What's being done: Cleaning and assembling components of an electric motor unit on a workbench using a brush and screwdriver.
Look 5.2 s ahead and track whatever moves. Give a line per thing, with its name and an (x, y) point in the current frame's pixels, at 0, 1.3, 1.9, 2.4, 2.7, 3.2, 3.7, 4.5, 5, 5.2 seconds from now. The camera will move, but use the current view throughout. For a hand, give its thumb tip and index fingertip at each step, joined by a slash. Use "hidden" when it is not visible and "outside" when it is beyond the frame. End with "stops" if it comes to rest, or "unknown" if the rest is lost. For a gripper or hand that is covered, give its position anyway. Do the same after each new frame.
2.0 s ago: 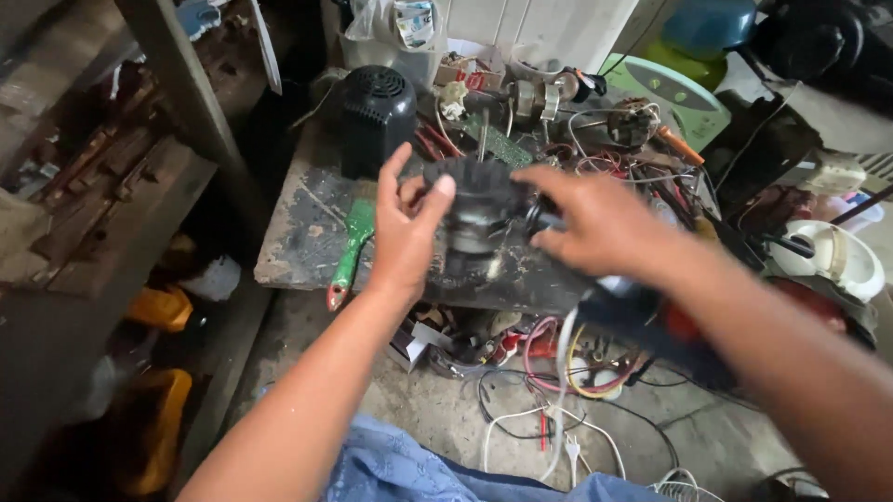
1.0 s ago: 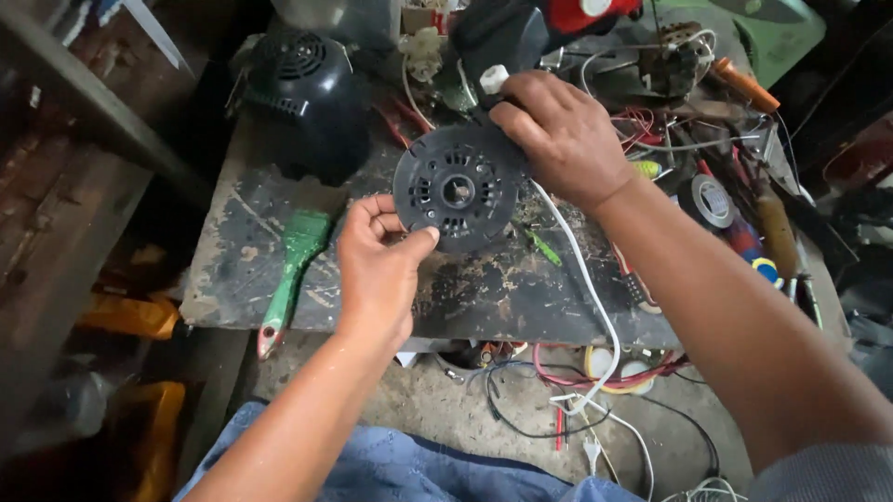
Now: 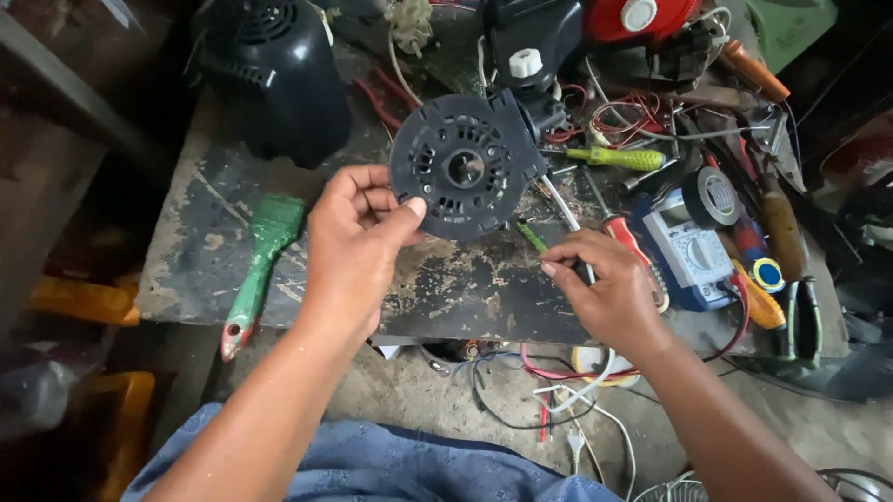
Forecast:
electric fan motor with round black faceplate and black-red mount: (465, 167) (470, 178) (472, 184) (488, 197) (483, 188) (480, 187) (477, 183) (465, 175) (473, 175) (470, 186)
screwdriver with red, white and black handle: (632, 251) (632, 251) (632, 251) (632, 251) (632, 251) (632, 251) (632, 251) (632, 253) (814, 195) (718, 253)
left hand: (419, 206)/(396, 179) (418, 223)/(410, 198) (421, 226)/(422, 207) (434, 238)/(436, 221) (429, 230)/(428, 215) (426, 229)/(428, 211) (424, 223)/(428, 209) (405, 215)/(419, 206) (458, 236)/(421, 195) (466, 241)/(431, 222)
right hand: (545, 264)/(543, 258) (551, 275)/(548, 266) (522, 242)/(515, 236) (527, 245)/(526, 244) (519, 244)/(517, 242) (503, 217)/(502, 213) (495, 219)/(495, 209) (630, 278)/(653, 257) (892, 179)/outside (817, 248)/outside

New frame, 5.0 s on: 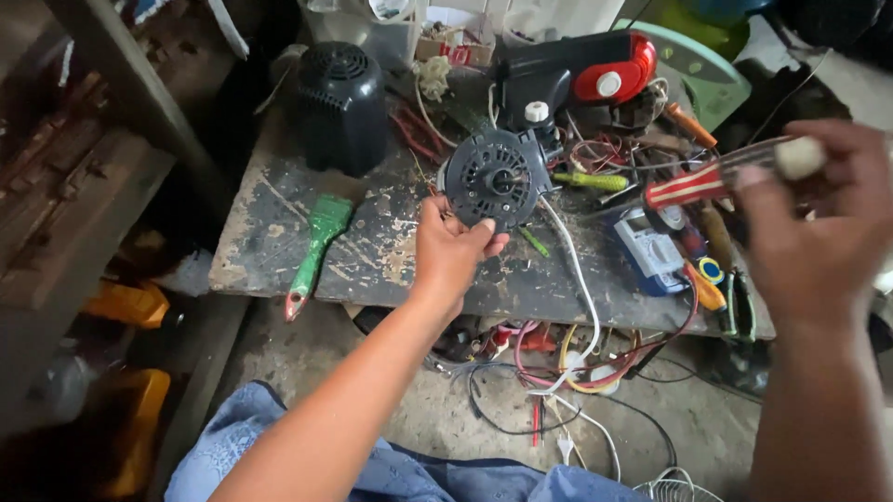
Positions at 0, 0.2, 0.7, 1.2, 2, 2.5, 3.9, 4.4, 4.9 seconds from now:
screwdriver with red, white and black handle: (709, 180) (656, 202) (623, 196) (613, 201) (573, 279) (612, 219) (574, 219) (586, 213) (577, 208)
left hand: (485, 221)/(454, 196) (490, 226)/(464, 213) (488, 224)/(463, 210) (488, 223)/(462, 210) (494, 213)/(435, 178) (493, 214)/(437, 175) (479, 221)/(443, 174) stops
right hand: (748, 171)/(787, 135) (706, 197)/(741, 160) (659, 200)/(696, 164) (650, 210)/(682, 171) (599, 325)/(614, 304) (653, 198)/(682, 231) (592, 207)/(636, 182) (606, 232)/(595, 191) (594, 189)/(646, 178)

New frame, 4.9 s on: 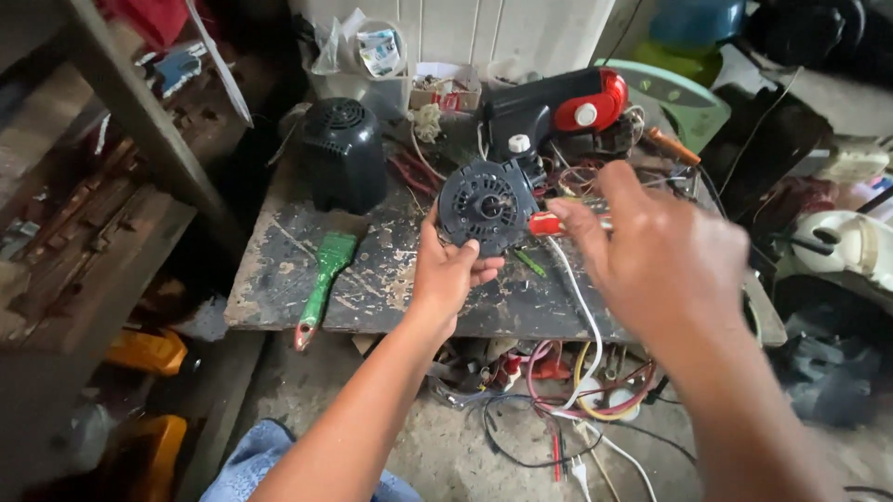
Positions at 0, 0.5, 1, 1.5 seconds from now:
right hand: (563, 203)/(614, 191) (592, 247)/(583, 199) (558, 204)/(617, 237) (565, 246)/(549, 219)

